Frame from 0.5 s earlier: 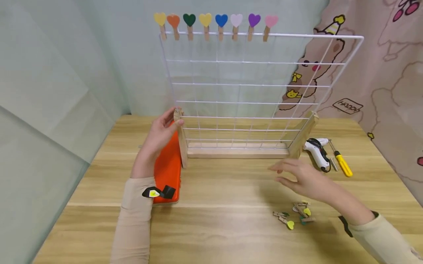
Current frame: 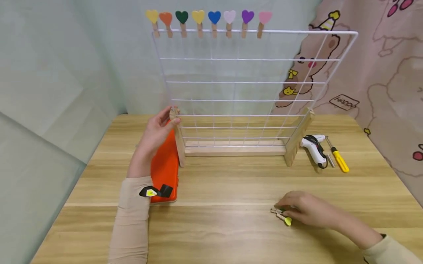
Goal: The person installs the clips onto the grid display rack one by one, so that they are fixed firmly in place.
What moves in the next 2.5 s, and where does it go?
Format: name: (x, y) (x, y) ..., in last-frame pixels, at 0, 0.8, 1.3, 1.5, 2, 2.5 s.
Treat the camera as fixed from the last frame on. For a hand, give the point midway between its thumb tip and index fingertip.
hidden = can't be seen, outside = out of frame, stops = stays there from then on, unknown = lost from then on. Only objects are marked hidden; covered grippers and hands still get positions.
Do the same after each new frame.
dark green heart clip: (278, 210) (278, 202) (272, 178) (273, 140) (291, 22) hidden
right hand: (273, 211) (270, 207) (268, 176) (271, 139) (293, 18) unknown

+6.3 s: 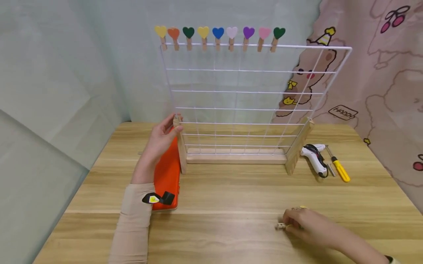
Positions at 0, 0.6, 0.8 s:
bright yellow heart clip: (282, 226) (289, 125) hidden
right hand: (278, 228) (285, 123) unknown

